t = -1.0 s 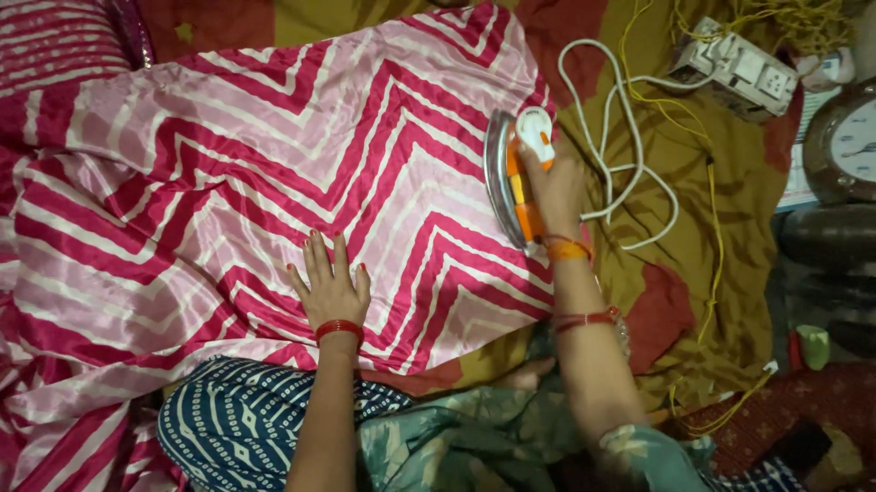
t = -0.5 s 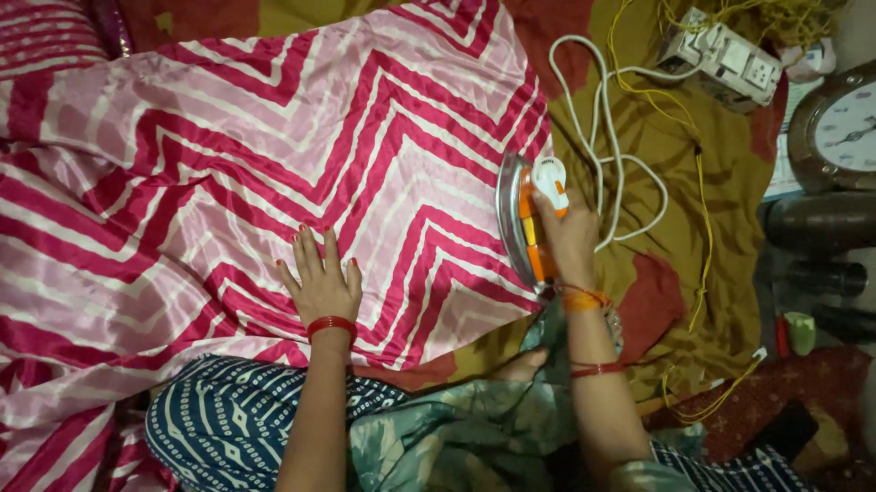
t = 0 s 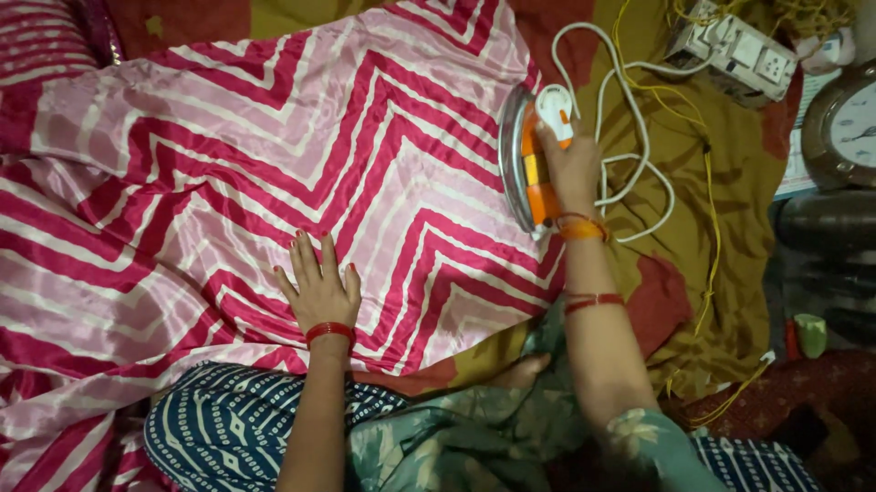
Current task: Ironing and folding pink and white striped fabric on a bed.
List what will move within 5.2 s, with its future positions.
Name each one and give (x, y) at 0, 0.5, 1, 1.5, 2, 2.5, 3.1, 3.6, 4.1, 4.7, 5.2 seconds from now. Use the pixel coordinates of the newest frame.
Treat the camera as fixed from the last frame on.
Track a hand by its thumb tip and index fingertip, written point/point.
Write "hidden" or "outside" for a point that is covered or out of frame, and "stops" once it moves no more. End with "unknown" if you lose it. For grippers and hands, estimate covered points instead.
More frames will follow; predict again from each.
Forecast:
white and orange electric iron: (535, 160) (474, 250) (440, 171) (417, 239) (377, 214) (351, 189) (348, 240) (348, 198) (414, 266) (415, 180) (440, 267)
left hand: (348, 267)/(324, 234) (347, 266)/(323, 233) (348, 266)/(324, 234) (346, 268)/(322, 235) (290, 242)/(263, 206) (292, 244)/(263, 207) (291, 243)/(263, 207) (290, 243)/(262, 207) (371, 257)/(355, 219) stops
right hand: (539, 128)/(557, 127) (470, 236)/(489, 229) (429, 154)/(460, 140) (401, 235)/(424, 200) (366, 211)/(389, 184) (336, 177)/(370, 157) (333, 241)/(357, 207) (337, 194)/(359, 170) (407, 260)/(430, 240) (406, 162)/(437, 149) (435, 262)/(459, 239)

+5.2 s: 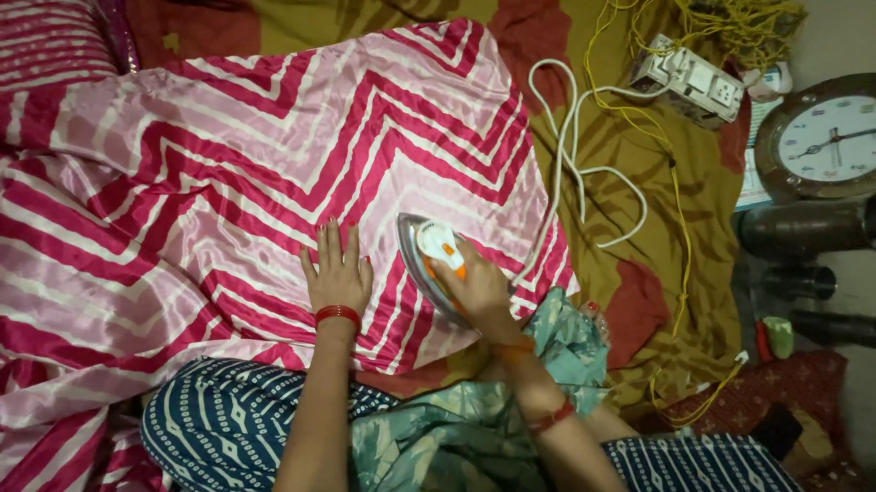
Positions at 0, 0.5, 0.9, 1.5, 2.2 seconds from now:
white and orange electric iron: (438, 267) (432, 193) (447, 221) (482, 197) (514, 247)
right hand: (433, 261)/(456, 239) (424, 183)/(450, 165) (442, 203)/(467, 193) (479, 180)/(502, 175) (513, 229)/(533, 226)

